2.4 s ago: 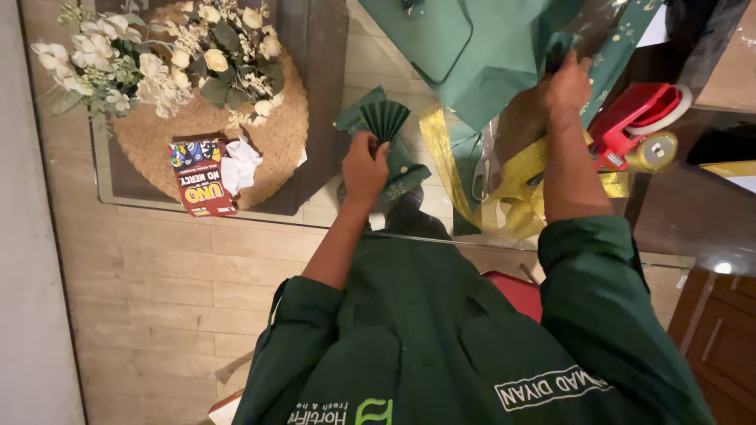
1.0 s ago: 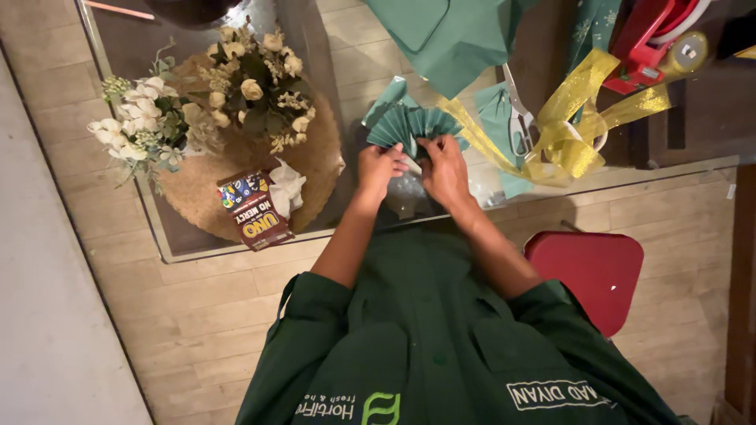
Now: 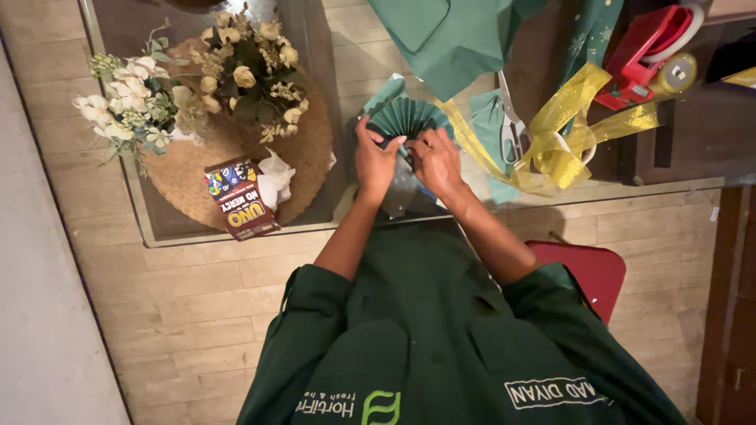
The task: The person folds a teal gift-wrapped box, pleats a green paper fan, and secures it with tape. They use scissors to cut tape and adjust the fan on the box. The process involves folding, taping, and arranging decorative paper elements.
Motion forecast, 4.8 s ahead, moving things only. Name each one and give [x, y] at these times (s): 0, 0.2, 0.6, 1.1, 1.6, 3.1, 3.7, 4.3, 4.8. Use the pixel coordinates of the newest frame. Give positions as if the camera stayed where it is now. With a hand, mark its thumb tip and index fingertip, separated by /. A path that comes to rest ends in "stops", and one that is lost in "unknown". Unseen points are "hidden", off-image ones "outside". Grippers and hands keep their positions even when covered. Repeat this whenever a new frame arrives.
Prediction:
pleated green paper fan: [397, 117] [400, 116] [400, 106] [414, 101] [416, 100] [419, 101] [423, 91] hidden hidden
pleated green paper fan: [428, 120] [431, 118] [430, 116] [430, 144] [433, 140] [437, 151] [444, 138] [452, 113] [462, 90]
left hand: [403, 139]/[368, 117] [405, 137]/[379, 115] [413, 140]/[409, 134] [409, 130]/[404, 120] [408, 126]/[408, 121] [412, 125]/[404, 124] [419, 124]/[413, 120] [428, 120]/[426, 115] [440, 128]/[439, 121]
right hand: [410, 150]/[408, 144] [412, 150]/[411, 143] [430, 138]/[422, 129] [442, 109]/[433, 98] [450, 108]/[440, 100] [459, 122]/[465, 109] [470, 129]/[471, 128] [470, 117]/[481, 100] [482, 109]/[495, 94]

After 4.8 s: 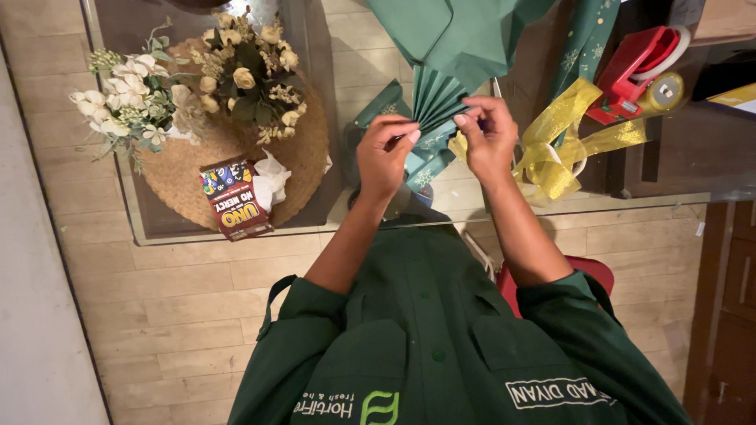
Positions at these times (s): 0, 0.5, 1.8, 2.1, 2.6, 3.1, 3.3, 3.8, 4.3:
pleated green paper fan: [436, 98] [441, 102] [428, 102] [425, 107] [429, 108] [422, 111] [420, 111] [428, 137] [422, 149]
left hand: [414, 134]/[414, 126] [419, 135]/[408, 120] [408, 135]/[401, 128] [413, 132]/[405, 128] [418, 139]/[411, 133] [415, 139]/[402, 132] [413, 138]/[400, 132] [385, 143]/[376, 137] [387, 141]/[378, 137]
right hand: [456, 117]/[468, 103] [471, 111]/[483, 94] [457, 122]/[462, 109] [451, 121]/[457, 108] [463, 108]/[467, 97] [456, 115]/[458, 110] [454, 114]/[457, 110] [459, 125]/[464, 111] [450, 138]/[448, 124]

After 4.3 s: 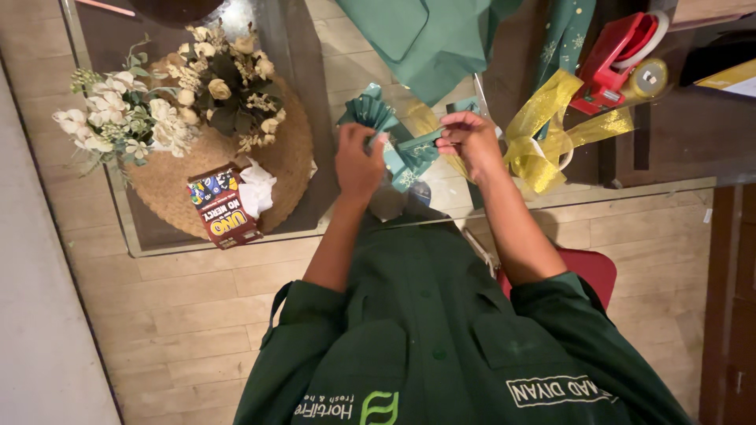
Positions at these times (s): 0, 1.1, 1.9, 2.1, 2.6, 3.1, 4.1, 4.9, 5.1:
pleated green paper fan: [419, 148] [459, 139] [442, 128] [444, 123] [469, 142] [482, 153] [511, 139] stops
gold ribbon: [543, 137] [564, 129] [530, 130] [528, 102] [522, 34] [541, 32] stops
thin white tape roll: [555, 150] [555, 150] [555, 150] [555, 150] [555, 150] [540, 146] [516, 163] [465, 143] [442, 143]
left hand: [383, 141]/[375, 138] [423, 142]/[418, 141] [396, 130]/[397, 131] [395, 124]/[396, 125] [440, 132]/[435, 135] [452, 136]/[448, 134] [467, 134]/[476, 130] [439, 146]/[443, 149] [426, 142]/[427, 148]
right hand: [448, 135]/[444, 121] [477, 175]/[534, 126] [529, 116]/[522, 104] unknown

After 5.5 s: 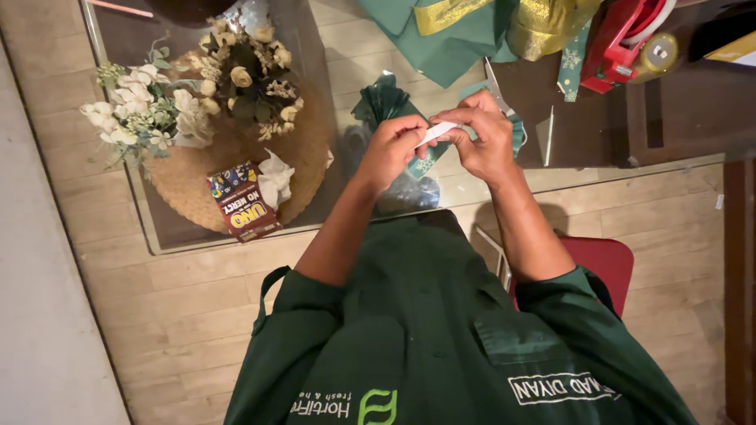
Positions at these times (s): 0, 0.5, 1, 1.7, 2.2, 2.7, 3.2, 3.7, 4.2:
thin white tape roll: [437, 133] [445, 141] [441, 161] [455, 163] [458, 160] [466, 157] [469, 153] [477, 152] [476, 154]
white-handled scissors: [495, 90] [495, 90] [495, 90] [495, 90] [492, 97] [489, 101] [518, 107] [523, 156] [509, 98]
left hand: [429, 135]/[433, 142] [437, 138]/[428, 148] [435, 131]/[430, 142] [455, 137]/[451, 136] [463, 124]/[460, 124] [470, 121]/[468, 119] [468, 130]/[465, 115] [473, 131]/[468, 111] [478, 124]/[469, 107]
right hand: [440, 129]/[440, 114] [438, 149]/[437, 130] [452, 145]/[457, 140] [463, 130]/[465, 126] [499, 109]/[506, 99] [491, 121]/[500, 100] [517, 115]/[524, 108] [525, 168]/[522, 143] [500, 104]/[501, 94]

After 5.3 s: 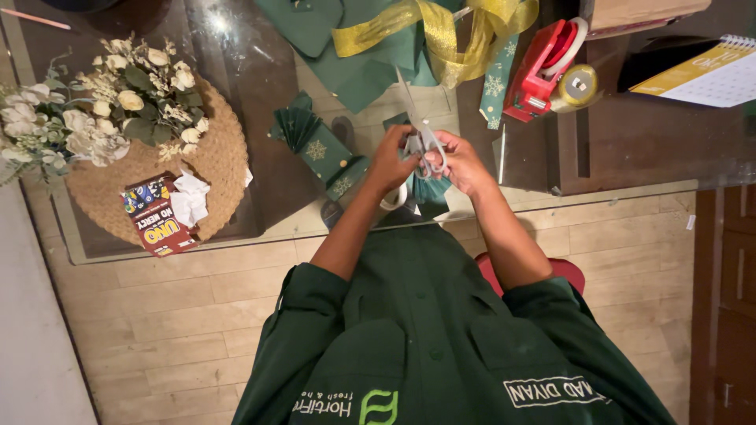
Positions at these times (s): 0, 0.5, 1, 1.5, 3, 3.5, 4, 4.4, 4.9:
thin white tape roll: [393, 192] [389, 185] [384, 188] [384, 187] [386, 182] [396, 144] [443, 125] stops
white-handled scissors: [419, 128] [448, 146] [449, 156] [444, 157] [448, 131] stops
short white tape strip: hidden hidden [403, 127] [405, 128] [420, 123] [386, 97] [418, 136] [401, 135] [400, 137]
left hand: [418, 156]/[412, 133] [400, 139]/[400, 128] [398, 145]/[399, 127] [393, 135]/[401, 128] [404, 148]/[415, 124] [390, 121]/[385, 102] [411, 146]/[407, 141] [398, 151]/[398, 134] [367, 177]/[370, 156]
right hand: [428, 155]/[422, 141] [442, 180]/[441, 145] [457, 186]/[460, 154] [460, 185]/[460, 155] [453, 155]/[466, 142] [402, 170]/[406, 172] [423, 131]/[420, 121] [410, 125]/[412, 122] [406, 124]/[410, 122]

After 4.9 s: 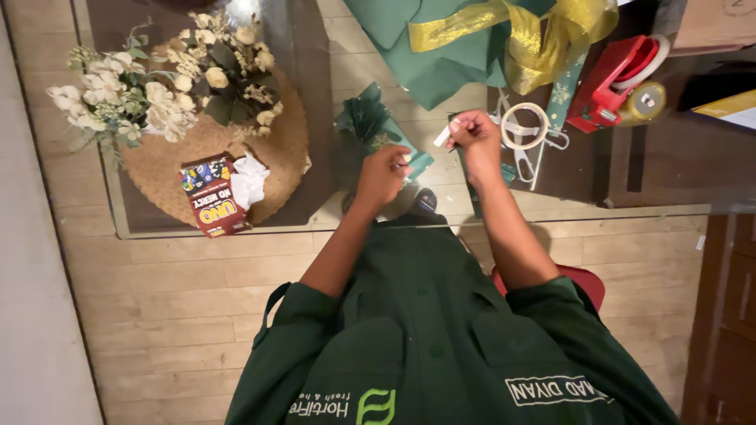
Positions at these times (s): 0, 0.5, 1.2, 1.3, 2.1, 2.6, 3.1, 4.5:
pleated green paper fan: [365, 116] [365, 116] [365, 116] [365, 116] [365, 116] [365, 116] [365, 116] [436, 97]
short white tape strip: [444, 136] [419, 139] [410, 144] [410, 144] [421, 147] [431, 141] [410, 144] [449, 125]
left hand: [403, 173]/[409, 151] [363, 152]/[370, 149] [359, 158]/[356, 150] [354, 155]/[351, 151] [322, 159]/[319, 149] [344, 146]/[336, 153] [342, 158]/[338, 153] [427, 120]/[419, 109]
right hand: [451, 123]/[456, 121] [427, 126]/[430, 125] [417, 131]/[419, 132] [416, 131]/[418, 132] [429, 135]/[432, 135] [440, 129]/[442, 129] [414, 130]/[415, 130] [461, 112]/[464, 113]

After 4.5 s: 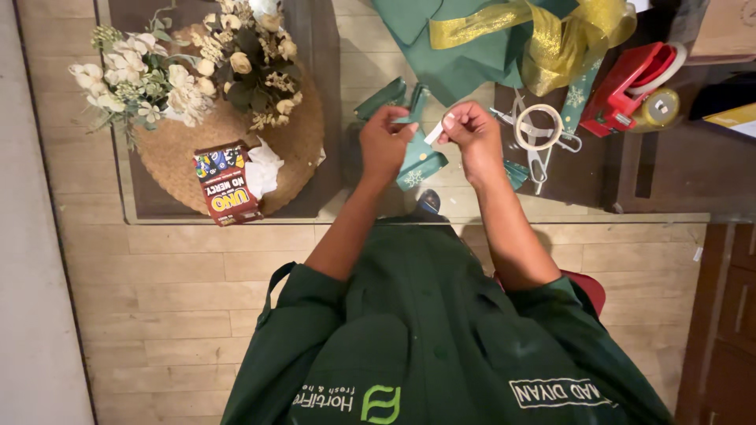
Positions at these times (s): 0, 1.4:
pleated green paper fan: [413, 106] [451, 104]
short white tape strip: [435, 132] [450, 116]
left hand: [414, 126]/[405, 115] [439, 131]/[440, 110]
right hand: [446, 120]/[449, 121] [460, 101]/[467, 98]

